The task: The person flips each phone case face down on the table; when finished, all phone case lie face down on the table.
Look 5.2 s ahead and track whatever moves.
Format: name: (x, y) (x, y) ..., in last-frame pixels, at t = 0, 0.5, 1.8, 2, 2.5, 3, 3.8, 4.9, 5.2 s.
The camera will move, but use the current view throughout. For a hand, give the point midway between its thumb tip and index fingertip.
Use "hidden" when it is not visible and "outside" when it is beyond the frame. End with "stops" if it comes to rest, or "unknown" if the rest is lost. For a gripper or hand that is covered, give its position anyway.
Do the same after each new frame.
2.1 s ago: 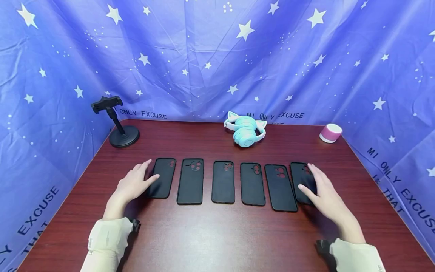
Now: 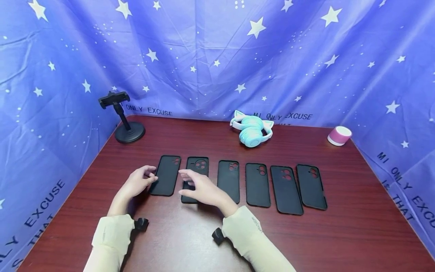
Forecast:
right hand: (181, 182) (170, 186) (165, 184) (165, 183) (167, 180) (167, 179) (178, 178) (178, 179) (185, 174)

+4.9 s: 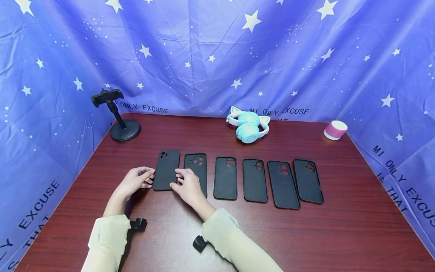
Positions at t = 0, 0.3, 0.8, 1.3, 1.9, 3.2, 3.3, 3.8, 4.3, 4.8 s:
left hand: (156, 172) (157, 168) (173, 167) (186, 166) (189, 162) (189, 157) (189, 157) (194, 157) (199, 161) (195, 166)
right hand: (175, 177) (182, 172) (200, 165) (207, 166) (207, 167) (200, 168) (200, 167) (200, 166) (200, 165) (204, 165)

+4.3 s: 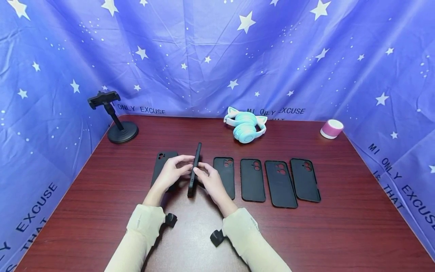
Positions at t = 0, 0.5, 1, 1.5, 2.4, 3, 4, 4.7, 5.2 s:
left hand: (196, 162) (192, 166) (188, 166) (186, 167) (214, 163) (218, 166) (216, 166) (220, 162) (222, 161)
right hand: (197, 166) (202, 165) (205, 166) (204, 167) (236, 165) (235, 168) (235, 167) (230, 167) (229, 165)

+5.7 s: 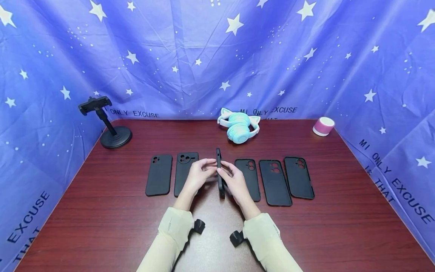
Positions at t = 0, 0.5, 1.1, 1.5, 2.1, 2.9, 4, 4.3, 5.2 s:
left hand: (220, 165) (218, 167) (215, 165) (211, 164) (213, 163) (236, 164) (241, 169) (239, 169) (242, 164)
right hand: (222, 165) (223, 165) (228, 165) (227, 168) (228, 166) (253, 162) (259, 163) (257, 163) (249, 163)

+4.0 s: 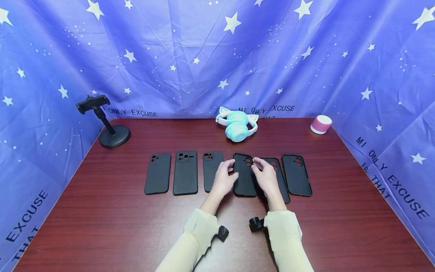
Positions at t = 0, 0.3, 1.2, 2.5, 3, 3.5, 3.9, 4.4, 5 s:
left hand: (239, 167) (237, 167) (240, 163) (240, 166) (239, 165) (240, 166) (241, 162) (256, 163) (268, 171)
right hand: (257, 161) (255, 161) (248, 161) (253, 160) (254, 163) (251, 163) (260, 159) (282, 159) (284, 163)

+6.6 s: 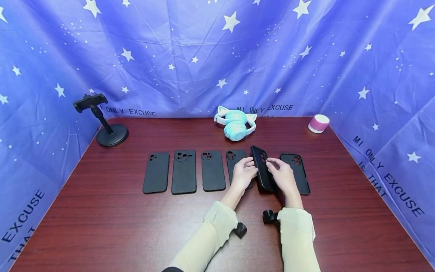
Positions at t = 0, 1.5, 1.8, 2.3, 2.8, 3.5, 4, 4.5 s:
left hand: (259, 163) (268, 165) (267, 166) (265, 165) (265, 165) (264, 164) (266, 162) (280, 164)
right hand: (271, 161) (271, 158) (273, 157) (278, 157) (279, 161) (276, 161) (285, 158) (311, 163)

